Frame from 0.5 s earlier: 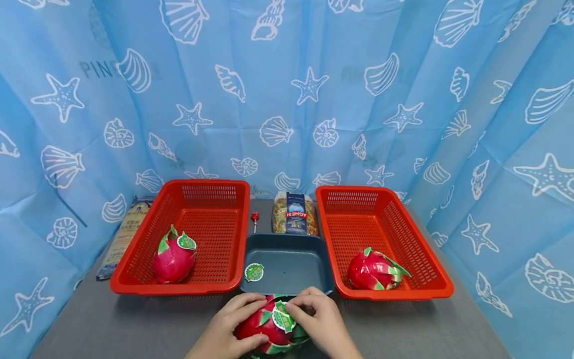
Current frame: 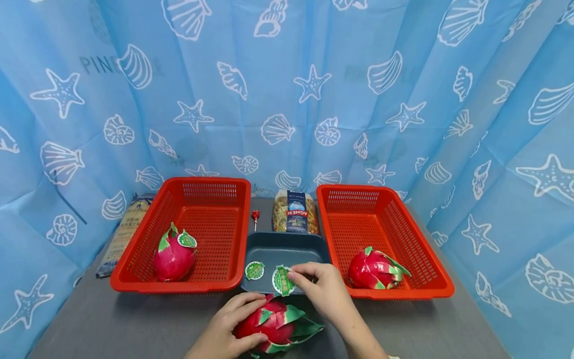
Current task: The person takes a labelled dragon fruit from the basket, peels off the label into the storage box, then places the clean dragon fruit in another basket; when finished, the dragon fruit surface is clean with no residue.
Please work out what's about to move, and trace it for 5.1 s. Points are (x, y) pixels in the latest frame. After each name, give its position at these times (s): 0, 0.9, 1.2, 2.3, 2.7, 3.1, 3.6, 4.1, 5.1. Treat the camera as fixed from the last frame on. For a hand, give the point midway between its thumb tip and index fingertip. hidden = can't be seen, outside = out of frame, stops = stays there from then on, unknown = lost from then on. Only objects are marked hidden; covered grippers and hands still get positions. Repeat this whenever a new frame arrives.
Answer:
red dragon fruit: (272, 325) (271, 323) (272, 323) (275, 322) (276, 323) (275, 323) (274, 324) (277, 325) (361, 240)
left hand: (275, 319) (274, 321) (274, 321) (274, 321) (272, 321) (272, 320) (271, 320) (268, 318) (341, 228)
right hand: (292, 275) (289, 278) (288, 278) (302, 257) (339, 243) (391, 233) (446, 244) (439, 256) (436, 255)

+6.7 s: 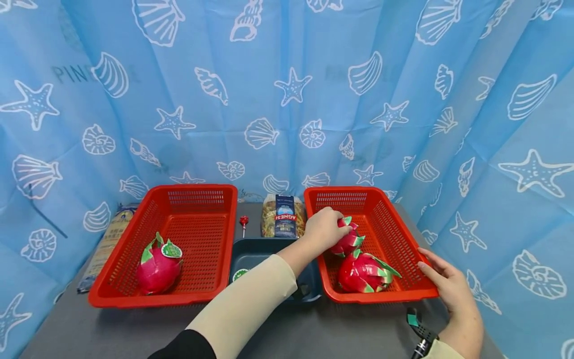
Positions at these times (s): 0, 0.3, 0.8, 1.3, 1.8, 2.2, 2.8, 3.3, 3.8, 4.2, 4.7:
left hand: (353, 226) (351, 214) (330, 196) (272, 209) (212, 221) (143, 241) (95, 274) (100, 276) stops
right hand: (424, 255) (424, 255) (424, 256) (424, 255) (424, 254) (423, 254) (425, 254) (437, 245) (393, 224) (334, 234) (250, 233)

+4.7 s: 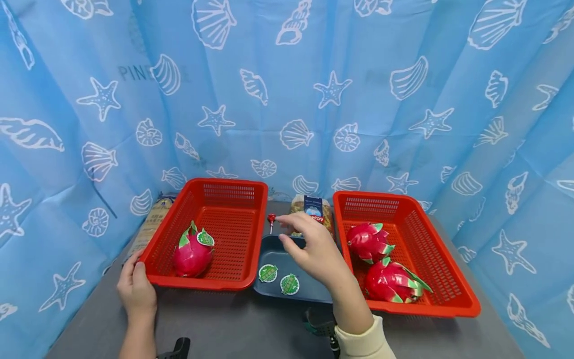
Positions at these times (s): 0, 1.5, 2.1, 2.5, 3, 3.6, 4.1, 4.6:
pink dragon fruit: (193, 253) (178, 255) (181, 255) (181, 255) (182, 257) (183, 244) (197, 237) (255, 269)
round green label: (205, 238) (188, 240) (184, 237) (183, 237) (185, 239) (186, 222) (211, 209) (277, 242)
right hand: (282, 230) (203, 235) (210, 232) (205, 244) (206, 248) (209, 235) (234, 227) (296, 268)

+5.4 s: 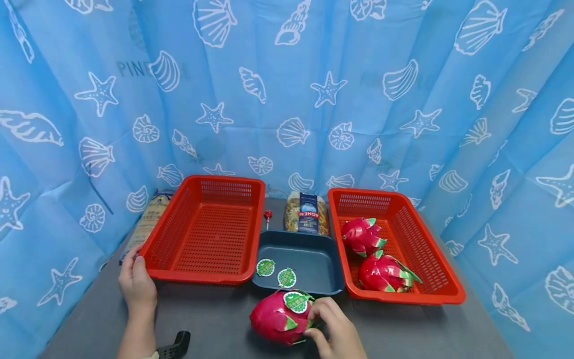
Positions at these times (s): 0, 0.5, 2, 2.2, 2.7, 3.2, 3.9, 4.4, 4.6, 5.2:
round green label: (296, 302) (291, 306) (288, 306) (288, 308) (288, 299) (293, 259) (298, 266) stops
left hand: (146, 248) (134, 250) (290, 315) (289, 315) (289, 315) (287, 315) (286, 314) (285, 316) stops
right hand: (311, 327) (306, 329) (303, 300) (298, 304) (298, 289) (306, 254) (311, 260) (308, 248) (330, 234) (420, 228)

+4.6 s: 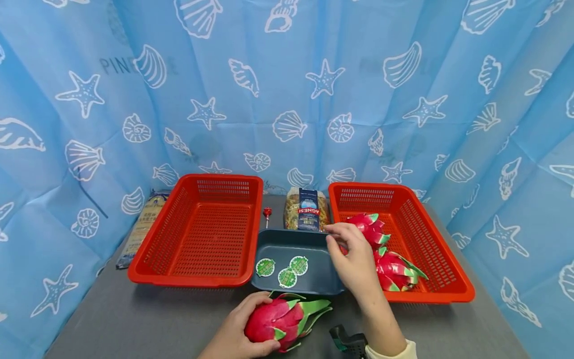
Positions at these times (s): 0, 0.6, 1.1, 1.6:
pink dragon fruit: (276, 323) (277, 324) (281, 314) (328, 226)
left hand: (284, 320) (284, 323) (284, 314) (333, 226)
right hand: (330, 233) (425, 225) (472, 252) (459, 255)

